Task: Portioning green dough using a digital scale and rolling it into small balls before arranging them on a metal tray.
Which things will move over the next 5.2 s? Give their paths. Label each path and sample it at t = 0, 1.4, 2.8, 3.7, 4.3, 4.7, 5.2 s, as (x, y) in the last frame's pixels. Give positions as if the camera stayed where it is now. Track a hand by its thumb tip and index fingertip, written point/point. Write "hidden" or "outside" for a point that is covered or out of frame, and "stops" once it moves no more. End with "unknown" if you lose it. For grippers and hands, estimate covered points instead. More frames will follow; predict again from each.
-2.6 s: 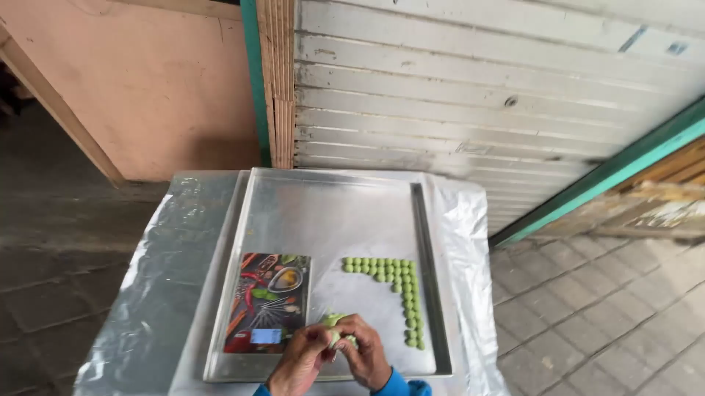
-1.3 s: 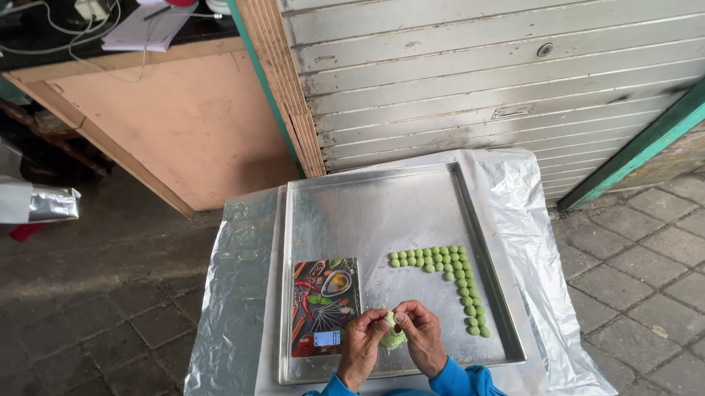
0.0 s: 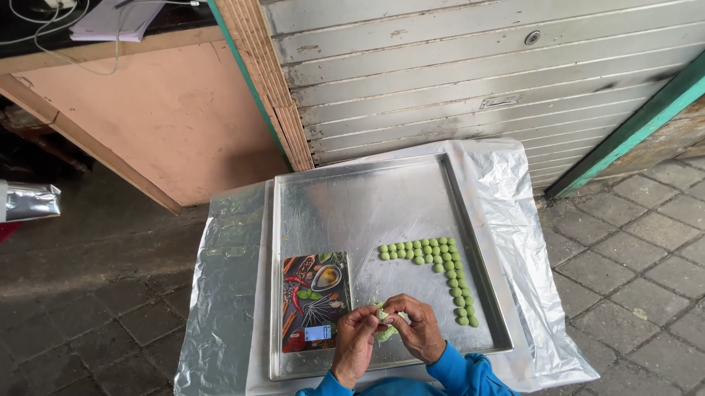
small piece of green dough: (382, 316) (375, 317) (381, 331) (374, 330) (368, 327) (372, 324) (381, 329)
left hand: (373, 319)/(383, 309) (371, 322)/(375, 318) (373, 330)/(384, 330) (366, 322)/(380, 329) (359, 323)/(371, 330) (363, 317)/(372, 321) (371, 326)/(381, 329)
right hand: (387, 318)/(383, 314) (384, 317)/(383, 312) (390, 337)/(382, 334) (374, 335)/(365, 322) (370, 329)/(364, 326) (375, 326)/(370, 322) (384, 332)/(378, 326)

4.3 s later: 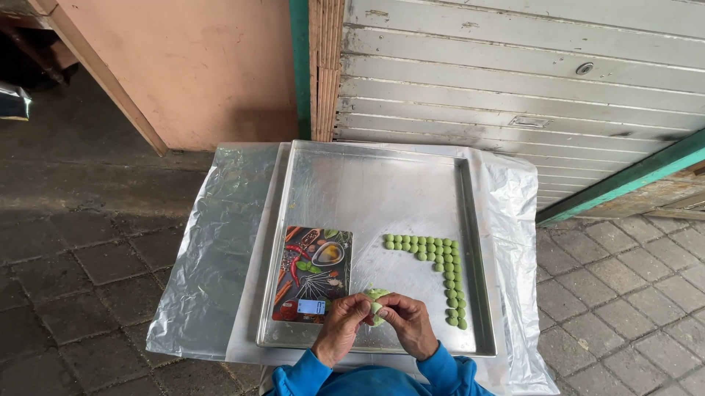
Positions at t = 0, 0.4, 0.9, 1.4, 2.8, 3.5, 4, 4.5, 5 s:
small piece of green dough: (376, 308) (379, 306) (387, 313) (389, 317) (382, 311) (383, 310) (387, 305) (389, 305) (387, 314)
left hand: (368, 303)/(376, 312) (371, 298)/(377, 304) (377, 308)/(382, 313) (379, 303)/(388, 314) (370, 311)/(388, 304) (378, 308)/(383, 308) (382, 308)/(392, 300) (383, 308)/(387, 295) (378, 311)/(381, 317)
right hand: (379, 311)/(372, 307) (383, 309)/(377, 304) (392, 316)/(385, 309) (396, 319)/(387, 309) (387, 311)/(381, 306) (384, 309)/(388, 310) (391, 312)/(391, 301) (396, 312)/(389, 304) (386, 321)/(387, 312)

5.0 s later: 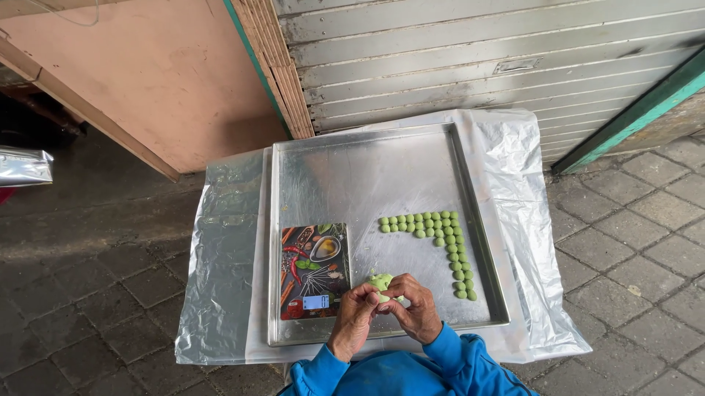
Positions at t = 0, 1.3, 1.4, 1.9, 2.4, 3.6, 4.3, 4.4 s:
small piece of green dough: (383, 298) (375, 298) (372, 296) (383, 301) (387, 296) (379, 298) (370, 301) (366, 301)
right hand: (381, 306)/(383, 296) (376, 297)/(375, 294) (376, 299)/(374, 290) (389, 296)/(392, 283) (391, 301)/(386, 295) (382, 303)/(378, 296) (376, 301)/(372, 301) (371, 305)/(371, 297)

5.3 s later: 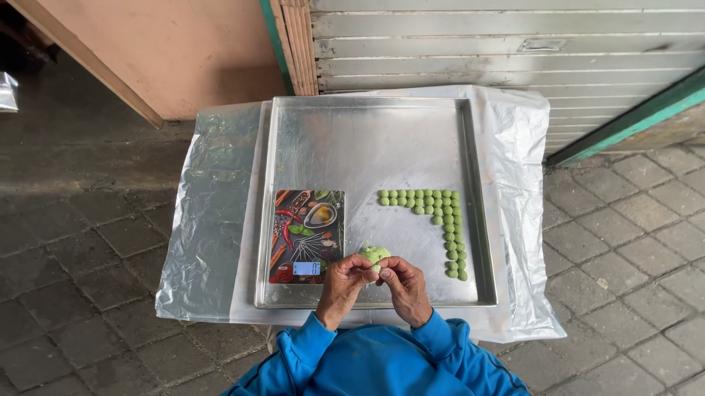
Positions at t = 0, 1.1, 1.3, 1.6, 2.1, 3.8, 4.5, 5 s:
left hand: (377, 275)/(374, 272) (371, 269)/(376, 270) (375, 273)/(378, 264) (380, 272)/(383, 269) (368, 258)/(373, 258) (350, 247)/(354, 242) (325, 250)/(370, 226) (347, 324)/(355, 272)
right hand: (383, 271)/(375, 268) (379, 282)/(377, 261) (386, 276)/(379, 271) (385, 268)/(381, 275) (379, 261)/(376, 248) (365, 302)/(367, 240) (373, 296)/(377, 238) (343, 266)/(350, 231)

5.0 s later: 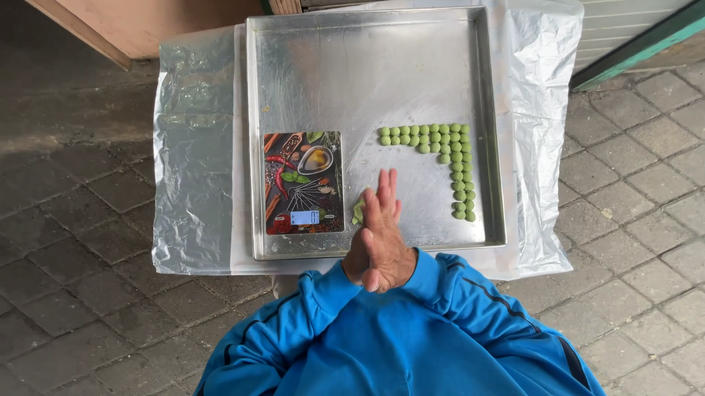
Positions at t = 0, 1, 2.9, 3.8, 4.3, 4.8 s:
left hand: (349, 275)/(354, 222) (335, 205)/(359, 154) (351, 251)/(370, 199) (324, 240)/(351, 179) (334, 215)/(375, 180) (364, 216)/(360, 193)
right hand: (342, 213)/(347, 175) (372, 258)/(371, 188) (374, 258)/(376, 199) (375, 258)/(379, 197) (376, 253)/(387, 187) (352, 274)/(339, 217)

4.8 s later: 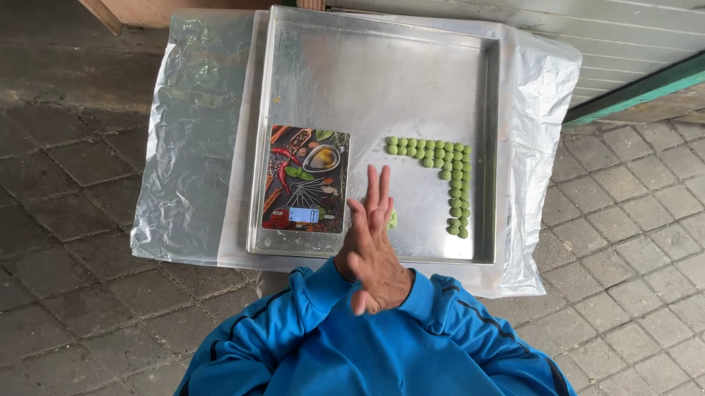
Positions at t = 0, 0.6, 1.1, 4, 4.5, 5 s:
left hand: (377, 218)/(383, 194) (352, 202)/(374, 162) (348, 203)/(371, 161) (368, 211)/(382, 206) (358, 197)/(394, 156) (357, 192)/(399, 162)
right hand: (361, 274)/(358, 216) (355, 318)/(348, 267) (370, 270)/(371, 213) (383, 258)/(383, 194) (386, 267)/(385, 203) (384, 246)/(385, 185)

